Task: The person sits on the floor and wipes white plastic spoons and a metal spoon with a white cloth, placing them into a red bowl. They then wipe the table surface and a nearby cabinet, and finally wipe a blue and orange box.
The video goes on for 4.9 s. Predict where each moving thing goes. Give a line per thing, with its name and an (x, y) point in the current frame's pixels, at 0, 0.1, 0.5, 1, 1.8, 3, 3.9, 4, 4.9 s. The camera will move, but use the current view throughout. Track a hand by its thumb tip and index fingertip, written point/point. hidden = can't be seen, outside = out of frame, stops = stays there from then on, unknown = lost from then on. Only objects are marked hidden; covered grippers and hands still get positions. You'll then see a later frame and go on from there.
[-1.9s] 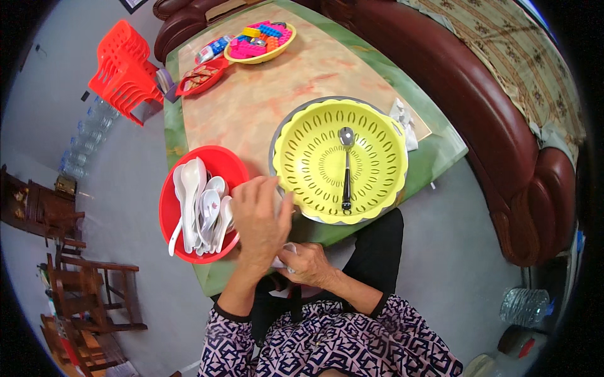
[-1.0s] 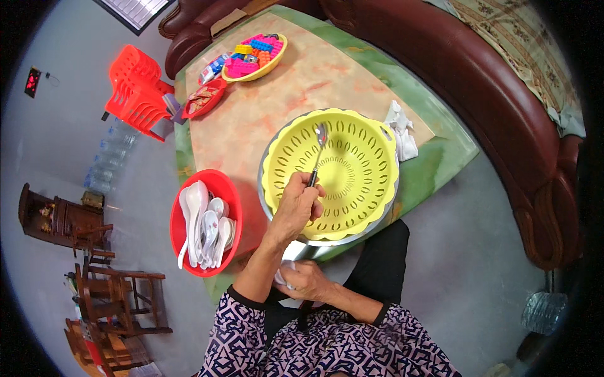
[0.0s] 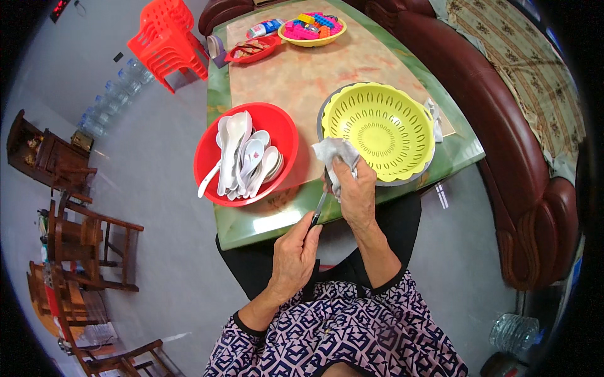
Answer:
metal spoon with black handle: (322, 201) (322, 199) (319, 170) (316, 206) (327, 192) (320, 200) (323, 196) (307, 193) (290, 200)
white wiping cloth: (335, 156) (338, 156) (308, 184) (317, 175) (337, 162) (333, 173) (339, 151) (333, 164) (330, 191)
left hand: (318, 229)/(314, 212) (319, 229)/(314, 211) (312, 221)/(308, 210) (316, 225)/(309, 220) (320, 222)/(314, 220) (314, 223)/(318, 239) (311, 228)/(312, 229) (300, 217)/(308, 222) (282, 211)/(299, 222)
right hand: (335, 159)/(331, 153) (338, 156)/(332, 152) (309, 189)/(301, 176) (316, 179)/(310, 171) (356, 146)/(345, 138) (338, 167)/(326, 162) (338, 146)/(329, 139) (344, 147)/(327, 143) (324, 198)/(328, 175)

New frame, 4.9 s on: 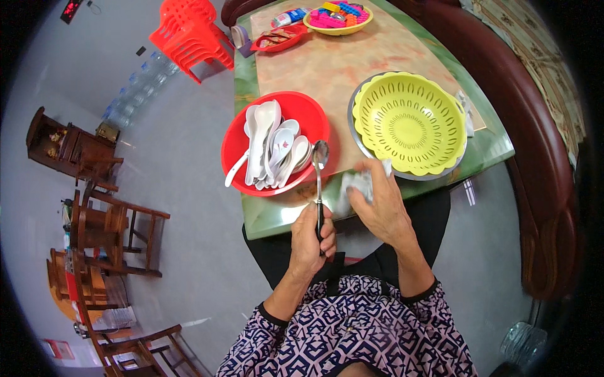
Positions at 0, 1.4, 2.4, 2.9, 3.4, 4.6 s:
metal spoon with black handle: (319, 191) (325, 196) (322, 178) (318, 187) (317, 188) (333, 178)
white wiping cloth: (361, 184) (330, 176) (335, 192) (334, 218) (333, 219) (357, 229)
left hand: (311, 203)/(328, 215) (316, 202)/(327, 202) (310, 158)/(327, 167) (297, 152)/(318, 165) (303, 155)/(323, 167) (333, 193)/(338, 188)
right hand: (353, 191)/(358, 167) (334, 188)/(325, 171) (322, 200)/(324, 173) (328, 224)/(330, 200) (323, 207)/(317, 208) (347, 224)/(344, 222)

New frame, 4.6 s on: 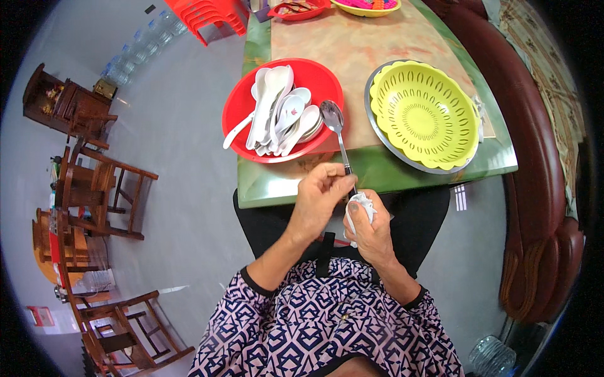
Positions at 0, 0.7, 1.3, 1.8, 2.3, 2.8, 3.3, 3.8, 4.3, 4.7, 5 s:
metal spoon with black handle: (343, 154) (356, 142) (351, 184) (334, 143) (333, 172) (331, 148) (307, 132) (298, 135) (285, 93) (300, 96) (403, 43)
white wiping cloth: (360, 211) (355, 166) (365, 143) (335, 177) (336, 148) (317, 201) (325, 191) (326, 196) (351, 191) (356, 183) (362, 183)
left hand: (341, 169)/(346, 165) (342, 191)/(351, 177) (337, 212)/(348, 202) (326, 178)/(325, 169) (327, 191)/(326, 188) (295, 163)/(323, 166) (303, 151)/(311, 143) (301, 157)/(311, 152) (281, 117)/(277, 94) (294, 119)/(297, 95) (268, 120)/(234, 100)
right hand: (351, 205)/(347, 202) (350, 174)/(349, 146) (368, 122)/(353, 120) (341, 176)/(339, 165) (345, 159)/(342, 139) (321, 204)/(317, 189) (325, 196)/(330, 184) (321, 198)/(322, 190) (347, 195)/(351, 190) (356, 185)/(360, 184) (360, 182)/(364, 181)

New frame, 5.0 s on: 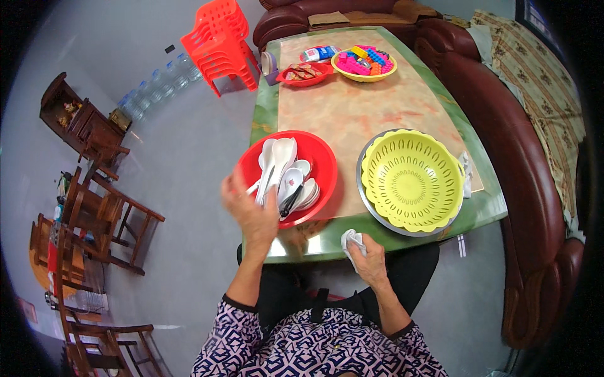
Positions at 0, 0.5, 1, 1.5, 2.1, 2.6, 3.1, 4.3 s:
red bowl of white spoons: (287, 178) (285, 180) (305, 151) (348, 116) (378, 104) stops
yellow colander with metal basin: (411, 182) (411, 182) (411, 182) (411, 182) (411, 182) (389, 186) (325, 163) (303, 148)
white wiping cloth: (352, 245) (353, 244) (357, 247) (355, 249) (360, 255) (407, 263) (422, 228) (444, 198)
left hand: (270, 190)/(241, 172) (263, 210)/(267, 201) (284, 182)/(284, 169) (329, 139)/(331, 131) (364, 137)/(364, 141) (340, 189)/(347, 187) (284, 192)/(290, 184) (306, 220)/(307, 213)
right hand: (350, 245)/(355, 244) (351, 242)/(355, 243) (354, 243)/(353, 244) (350, 247)/(349, 247) (358, 251)/(352, 248) (406, 258)/(404, 258) (422, 227)/(426, 218) (444, 205)/(447, 194)

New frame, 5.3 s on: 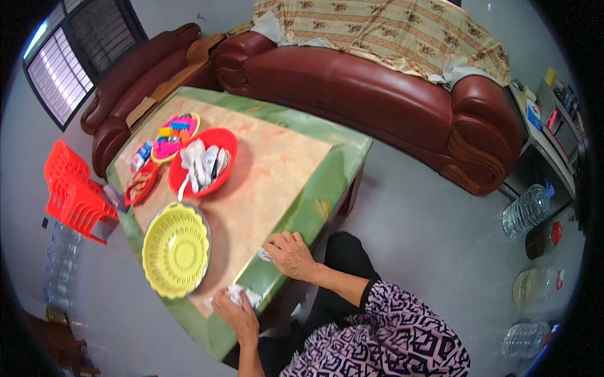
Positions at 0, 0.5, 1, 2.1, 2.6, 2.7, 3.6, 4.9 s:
white wiping cloth: (265, 254) (311, 186) (345, 241) (538, 173) (564, 170) (567, 174) (558, 153) hidden
crumpled white tissue: (241, 296) (241, 301) (278, 310) (510, 146) (541, 132) (551, 136) (554, 143) hidden
left hand: (242, 295)/(225, 291) (249, 302)/(239, 290) (276, 293)/(274, 292) (508, 129)/(509, 136) (541, 126)/(543, 131) (549, 128)/(551, 134) (553, 148)/(553, 150) (523, 128)/(514, 124)
right hand: (275, 253)/(270, 247) (318, 191)/(316, 181) (357, 240)/(353, 225) (537, 164)/(535, 162) (567, 168)/(564, 165) (570, 173)/(567, 169) (558, 147)/(557, 152) (566, 221)/(563, 226)

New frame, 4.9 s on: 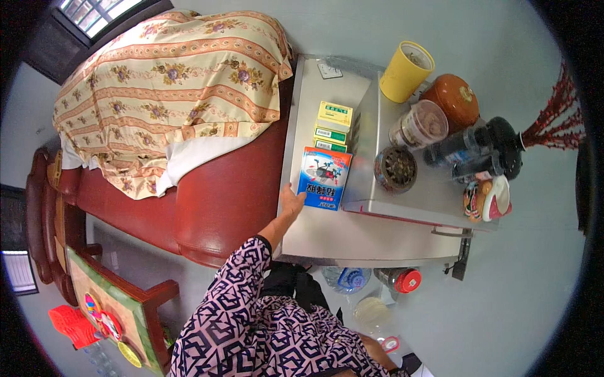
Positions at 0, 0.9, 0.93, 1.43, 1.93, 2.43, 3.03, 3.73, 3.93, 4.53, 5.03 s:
white wiping cloth: hidden hidden hidden hidden hidden hidden hidden (351, 323) (376, 259) (321, 197) (350, 175)
blue and orange box: (324, 179) (314, 188) (314, 191) (309, 209) (325, 219) (321, 216) (317, 208) (317, 200) (320, 205) (300, 203) (298, 240)
left hand: (305, 194)/(291, 185) (303, 194)/(304, 188) (302, 196)/(304, 189) (289, 216)/(297, 200) (304, 229)/(306, 205) (299, 227)/(303, 200) (292, 216)/(301, 192) (295, 212)/(306, 191) (305, 212)/(317, 197) (291, 222)/(302, 197) (291, 260)/(307, 227)
right hand: (347, 343)/(348, 341) (345, 312)/(344, 310) (346, 313)/(345, 311) (353, 332)/(351, 321) (350, 302)/(352, 292) (347, 289)/(351, 281) (341, 313)/(338, 308) (358, 321)/(355, 311) (372, 274)/(384, 256) (317, 219)/(320, 196) (350, 200)/(359, 173)

